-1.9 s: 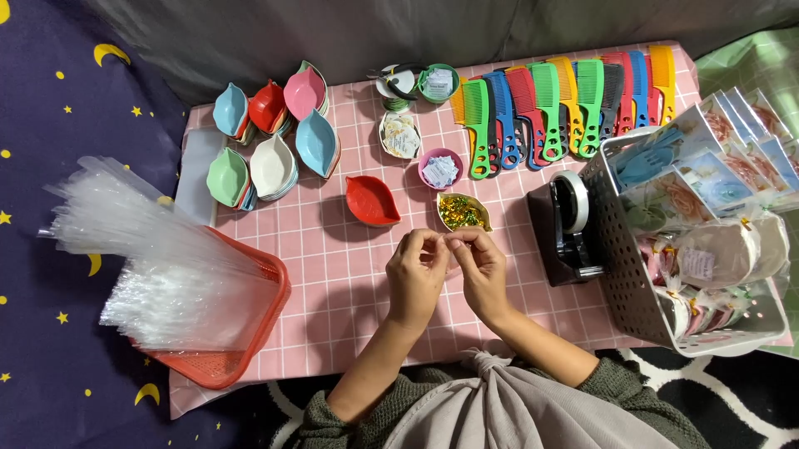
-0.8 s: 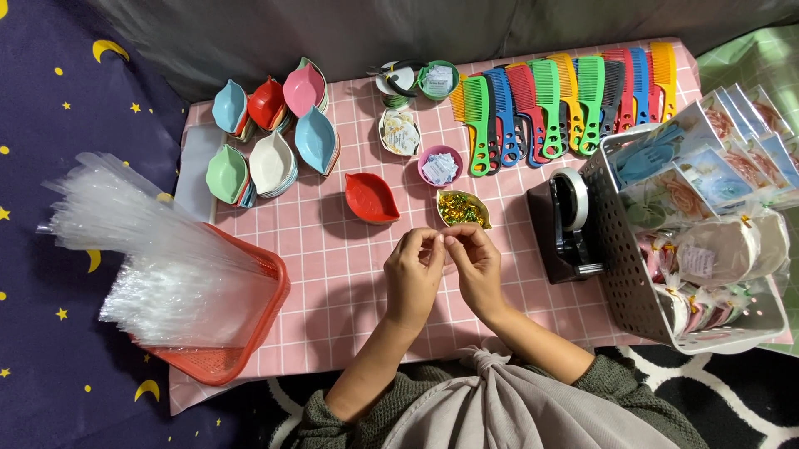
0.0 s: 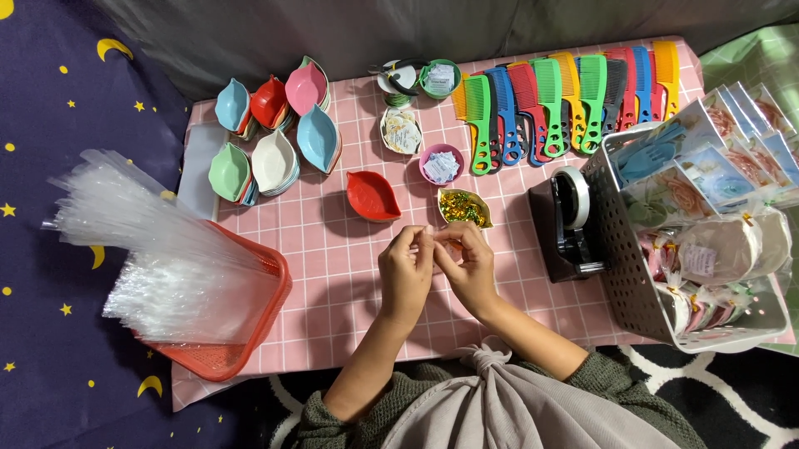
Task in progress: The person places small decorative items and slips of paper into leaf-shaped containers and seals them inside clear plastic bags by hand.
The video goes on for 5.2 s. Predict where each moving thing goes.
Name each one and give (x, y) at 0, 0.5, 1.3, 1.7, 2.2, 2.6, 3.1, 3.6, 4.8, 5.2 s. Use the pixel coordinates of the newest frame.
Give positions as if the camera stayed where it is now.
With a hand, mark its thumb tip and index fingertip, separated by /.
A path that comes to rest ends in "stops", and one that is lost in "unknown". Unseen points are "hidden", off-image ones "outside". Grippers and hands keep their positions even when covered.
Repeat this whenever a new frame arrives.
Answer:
orange leaf dish with label in clear bag: (448, 253) (444, 267) (435, 269) (435, 270) (443, 273) (444, 269) (435, 256) (437, 279) (426, 262) (438, 268)
left hand: (427, 230)/(431, 238) (434, 255)/(440, 231) (417, 252)/(423, 243) (416, 251)/(421, 243) (419, 257)/(417, 248) (417, 233)/(416, 231) (425, 213)/(420, 198) (445, 233)/(450, 220) (422, 222)/(431, 225) (442, 225)/(449, 227)
right hand: (433, 243)/(437, 236) (430, 246)/(432, 242) (431, 293)/(425, 260) (429, 292)/(423, 262) (440, 300)/(436, 262) (438, 295)/(452, 244) (440, 272)/(457, 221) (451, 224)/(442, 230) (465, 221)/(463, 217) (463, 215)/(459, 210)

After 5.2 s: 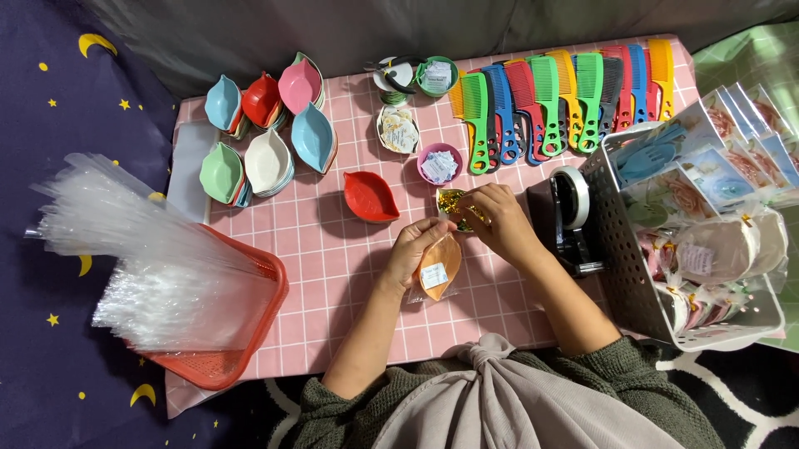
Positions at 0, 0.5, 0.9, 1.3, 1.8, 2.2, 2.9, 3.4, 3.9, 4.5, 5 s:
orange leaf dish with label in clear bag: (438, 268) (439, 272) (437, 266) (436, 271) (434, 270) (430, 271) (454, 268) (452, 267) (454, 269) (457, 284) (456, 287)
gold twist tie: hidden (462, 224) (470, 218) (465, 236) (461, 239) (479, 232) (456, 241) hidden hidden (456, 250) (454, 253)
left hand: (443, 225)/(449, 226) (445, 224)/(454, 228) (454, 231)/(460, 234) (461, 243)/(463, 247) (458, 244)/(459, 253) (446, 238)/(450, 236) (452, 243)/(455, 236) (446, 244)/(453, 238) (451, 253)/(453, 249) (450, 253)/(455, 253) (441, 255)/(450, 253)
right hand: (463, 214)/(460, 210) (462, 218)/(462, 219) (473, 219)/(464, 210) (463, 238)/(466, 234) (464, 238)/(462, 232) (479, 232)/(479, 232) (459, 246)/(458, 245) (461, 248)/(461, 246) (462, 254)/(457, 254) stops

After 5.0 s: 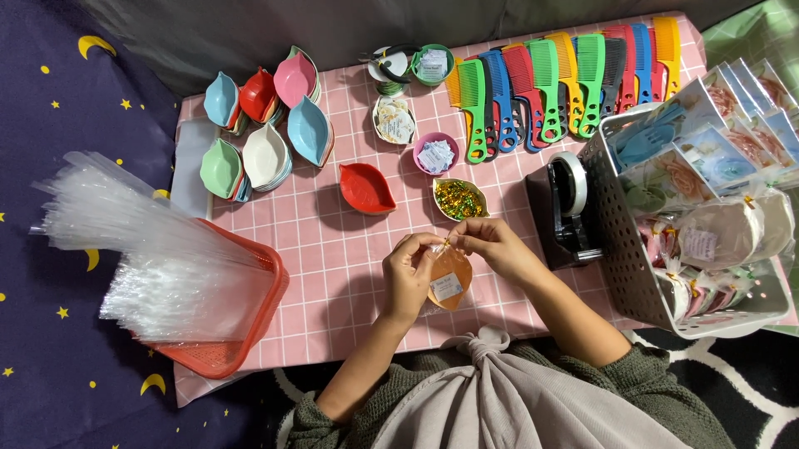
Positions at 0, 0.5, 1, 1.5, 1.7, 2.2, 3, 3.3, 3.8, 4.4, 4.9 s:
orange leaf dish with label in clear bag: (449, 277) (448, 281) (453, 266) (449, 260) (447, 260) (444, 257) (455, 256) (460, 260) (493, 286) (746, 239) (690, 252)
gold twist tie: (447, 243) (448, 246) (440, 244) (432, 243) (430, 242) (428, 237) (429, 239) (431, 239) hidden hidden hidden
left hand: (433, 245)/(442, 243) (437, 246)/(447, 247) (430, 236)/(422, 233) (423, 238)/(422, 231) (423, 239)/(423, 231) (418, 238)/(413, 222) (420, 239)/(413, 223) (422, 239)/(416, 224) (451, 257)/(445, 225) (374, 239)/(367, 220) (377, 240)/(371, 220)
right hand: (450, 240)/(449, 244) (445, 249)/(447, 245) (446, 253)/(439, 237) (449, 254)/(440, 233) (440, 281)/(433, 250) (438, 277)/(431, 247) (469, 283)/(458, 262) (464, 287)/(464, 253) (492, 269)/(488, 261) (784, 210)/outside (719, 218)/(742, 212)

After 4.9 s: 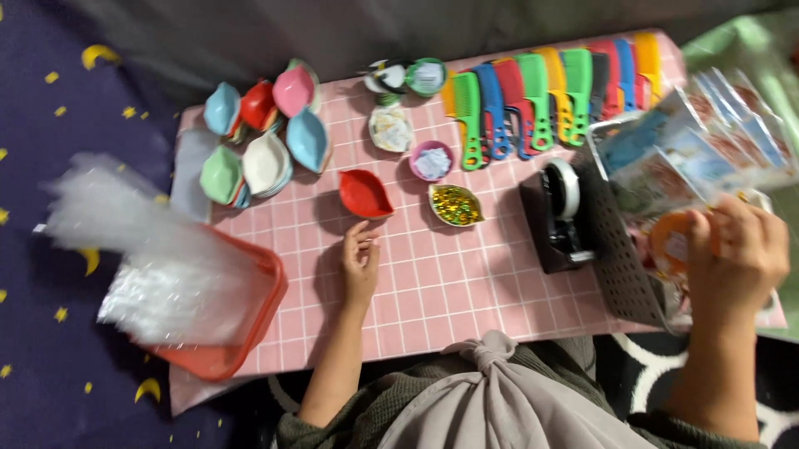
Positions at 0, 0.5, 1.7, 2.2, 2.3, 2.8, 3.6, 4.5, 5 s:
red leaf-shaped dish: (365, 195) (365, 195) (359, 195) (379, 162) (386, 158) (435, 140) (422, 157) (406, 202) (420, 236)
clear plastic bag: hidden hidden hidden hidden hidden (386, 243) (404, 242) (412, 250) (418, 257)
left hand: (373, 244)/(366, 225) (221, 317)/(209, 324) (193, 335)/(168, 352) (171, 342)/(171, 339) (163, 344)/(166, 341) (359, 233)/(362, 231) (382, 219)/(385, 219) (404, 235)/(395, 214) (416, 254)/(414, 236)
right hand: (702, 209)/(722, 201) (696, 263)/(701, 260) (368, 175)/(366, 173) (399, 164)/(387, 123) (405, 158)/(397, 114) (467, 126)/(471, 85) (457, 143)/(450, 107) (416, 174)/(410, 163) (421, 206)/(418, 203)

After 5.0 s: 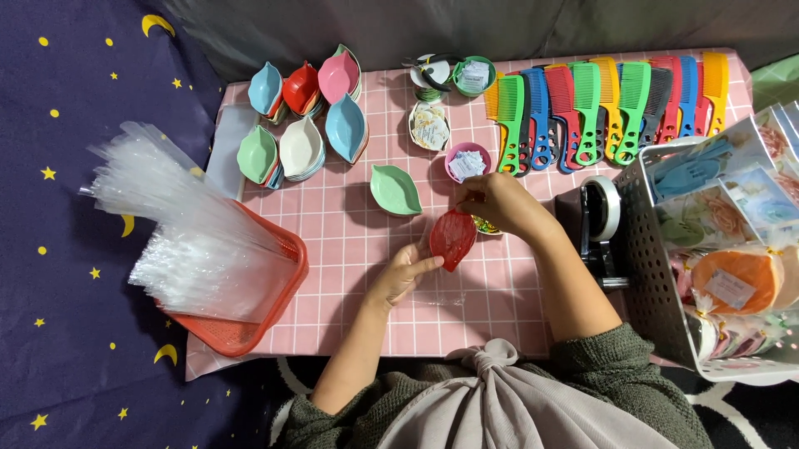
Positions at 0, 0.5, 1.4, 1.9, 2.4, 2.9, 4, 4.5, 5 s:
clear plastic bag: (447, 261) (445, 258) (444, 255) (444, 255) (446, 258) (446, 257) (441, 239) (443, 228) (447, 234)
heart-shaped paper tag: hidden hidden hidden hidden (460, 141) (449, 207) (438, 243) (444, 242) (443, 250)
left hand: (445, 257)/(445, 238) (434, 238)/(442, 240) (428, 236)/(440, 236) (427, 237)/(439, 237) (430, 242)/(441, 238) (431, 243)/(444, 240) (424, 237)/(436, 210) (410, 209)/(423, 195) (426, 219)/(426, 216)
right hand: (459, 209)/(456, 207) (481, 165)/(483, 159) (440, 126)/(445, 117) (443, 120)/(445, 116) (465, 137)/(455, 124) (453, 196)/(449, 197) (458, 211)/(452, 205) (471, 196)/(466, 196) (482, 200)/(481, 202)

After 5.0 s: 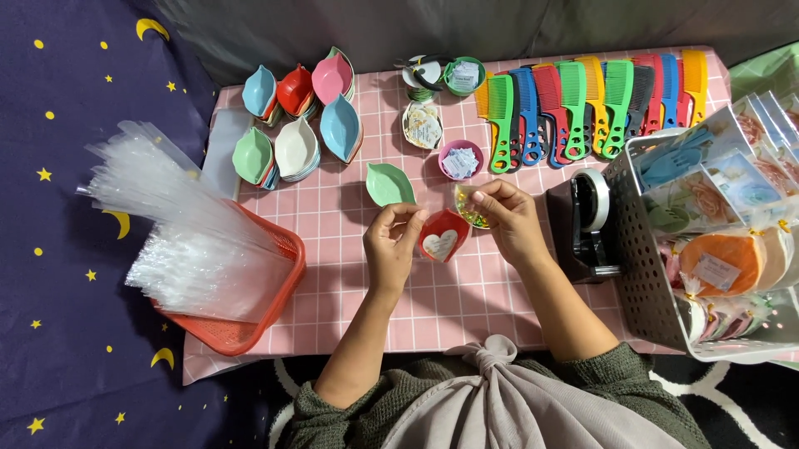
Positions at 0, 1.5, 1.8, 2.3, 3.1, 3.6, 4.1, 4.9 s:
red leaf-shaped dish: (443, 236) (452, 245) (450, 247) (453, 247) (454, 254) (457, 251) (458, 255) (460, 259)
clear plastic bag: (443, 227) (451, 238) (449, 241) (452, 241) (454, 245) (456, 245) (457, 249) (459, 254)
heart-shaped paper tag: (439, 243) (447, 252) (445, 254) (448, 254) (450, 260) (453, 256) (455, 259) (459, 265)
left hand: (422, 213)/(421, 210) (434, 219)/(432, 215) (428, 219)/(426, 210) (434, 223)/(435, 218) (448, 223)/(446, 214) (447, 231)/(448, 225) (436, 226)/(435, 225) (444, 233)/(439, 230)
right hand: (476, 194)/(475, 196) (449, 226)/(452, 211) (450, 223)/(452, 209) (446, 224)/(448, 209) (460, 219)/(461, 200) (459, 224)/(464, 192) (446, 226)/(446, 218) (447, 224)/(446, 218)

